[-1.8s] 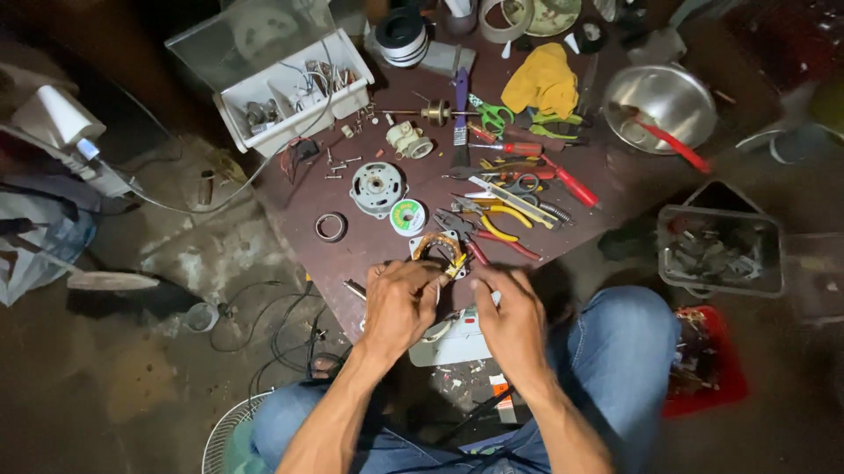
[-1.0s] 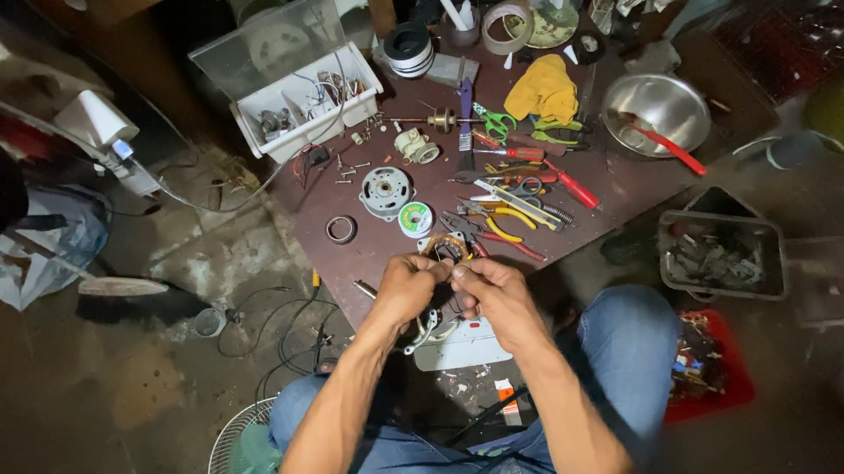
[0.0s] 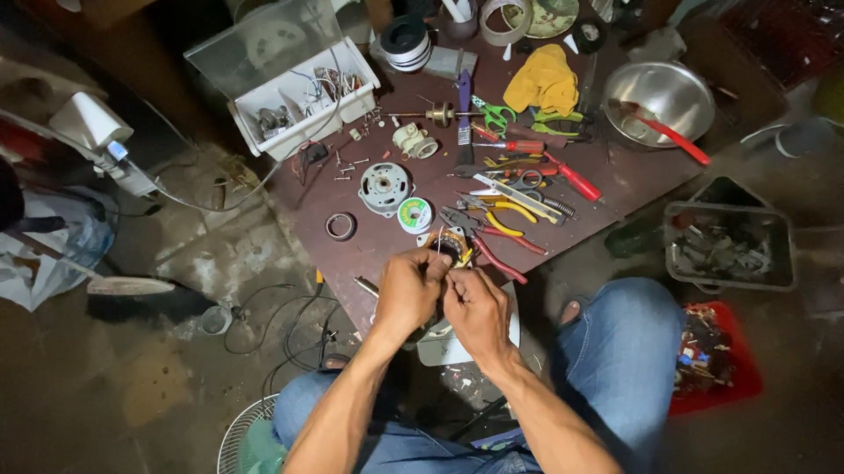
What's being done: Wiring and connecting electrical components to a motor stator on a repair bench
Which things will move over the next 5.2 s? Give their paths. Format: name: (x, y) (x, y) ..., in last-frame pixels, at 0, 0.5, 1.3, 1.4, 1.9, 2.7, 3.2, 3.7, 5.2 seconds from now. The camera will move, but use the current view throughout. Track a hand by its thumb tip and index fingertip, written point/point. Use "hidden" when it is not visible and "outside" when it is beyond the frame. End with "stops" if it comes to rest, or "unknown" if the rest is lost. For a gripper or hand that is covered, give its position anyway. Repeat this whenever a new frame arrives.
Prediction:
left hand: (449, 257)/(453, 271) (445, 258)/(447, 261) (444, 266)/(445, 269) (441, 270)/(442, 272) (443, 268)/(439, 270) (442, 262)/(438, 268) (445, 262)/(438, 269) (438, 250)/(429, 255) (466, 254)/(460, 260)
right hand: (450, 278)/(450, 279) (444, 281)/(444, 281) (446, 277)/(445, 274) (444, 280)/(444, 277) (441, 277)/(437, 275) (450, 268)/(455, 264) (452, 287)/(462, 277) (461, 309)/(458, 301) (453, 288)/(450, 300)

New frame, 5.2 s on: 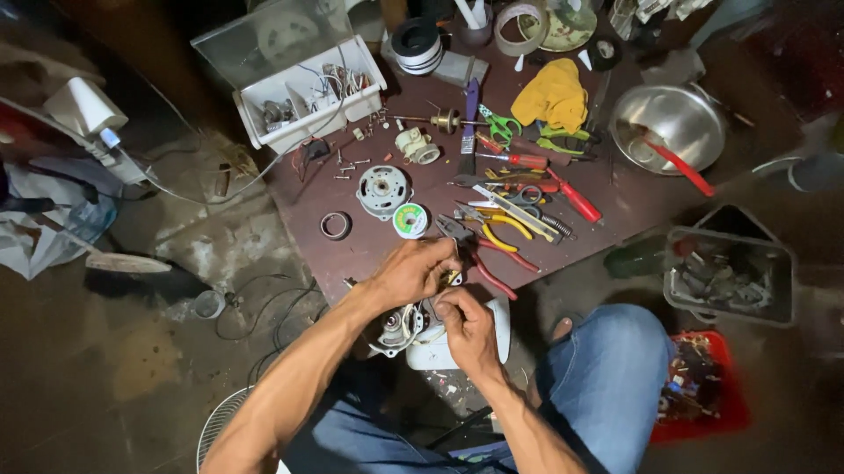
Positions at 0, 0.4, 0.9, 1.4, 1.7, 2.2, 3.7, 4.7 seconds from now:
copper-wound motor stator with lead wires: (450, 266) (448, 267) (443, 264) stops
left hand: (456, 266)/(450, 272) (446, 263)/(441, 266) (421, 282)/(426, 277) (437, 281)/(438, 285) (436, 296)/(443, 291) (436, 287)/(441, 288) (419, 286)/(418, 297) (416, 249)/(416, 272)
right hand: (441, 299)/(437, 311) (438, 301)/(434, 311) (438, 305)/(436, 313) (441, 318)/(437, 327) (441, 267)/(433, 272) (442, 286)/(440, 267) (469, 300)/(474, 303) (442, 292)/(440, 289)

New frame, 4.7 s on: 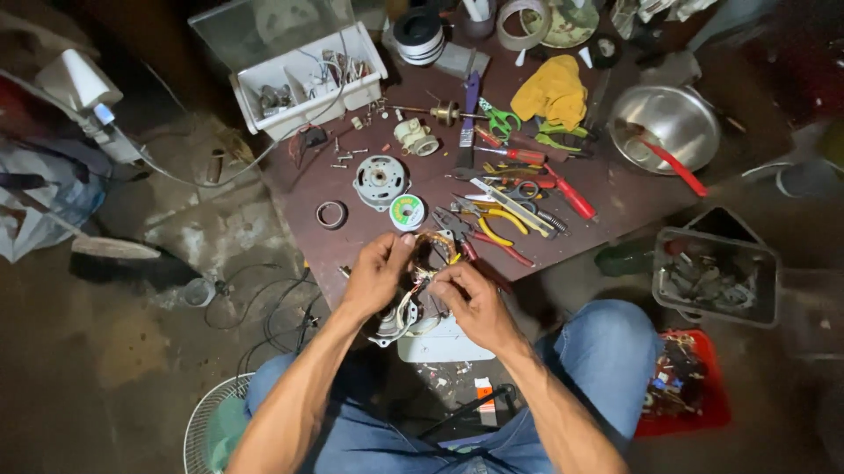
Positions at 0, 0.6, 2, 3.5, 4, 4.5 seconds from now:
yellow lighter: hidden hidden (484, 269) (457, 301) stops
yellow-handled pliers: (493, 222) (487, 224) (525, 232) stops
left hand: (411, 240)/(410, 263) (467, 309)/(429, 253) (424, 275)/(429, 266) (438, 308)/(434, 298) stops
right hand: (435, 283)/(433, 280) (485, 244)/(491, 214) (469, 282)/(470, 273) (450, 305)/(443, 284) stops

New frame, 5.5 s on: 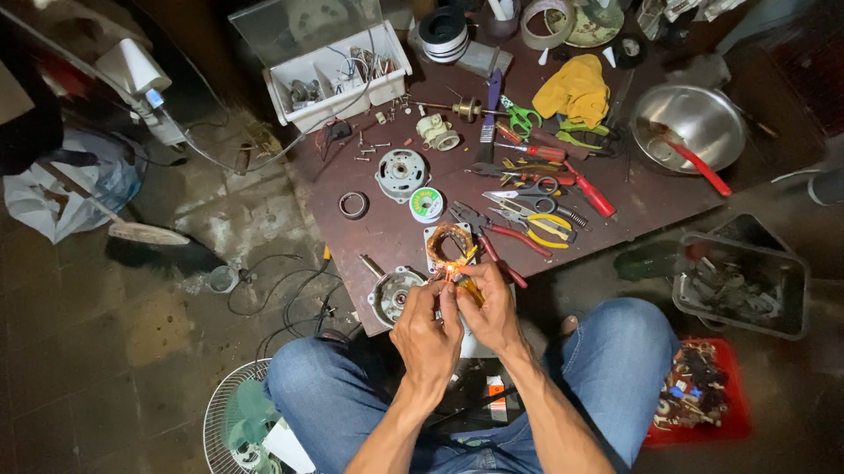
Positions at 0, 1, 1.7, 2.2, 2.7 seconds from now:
yellow lighter: (468, 288) (465, 284) (489, 275) (475, 264) hidden
left hand: (445, 290)/(443, 284) (261, 272)/(168, 287) (204, 284)/(194, 291) (176, 312)/(171, 317) (119, 393)/(113, 398)
right hand: (461, 292)/(463, 274) (458, 290)/(461, 270) (464, 270)/(484, 251) (433, 253)/(474, 240) (516, 248)/(511, 253)

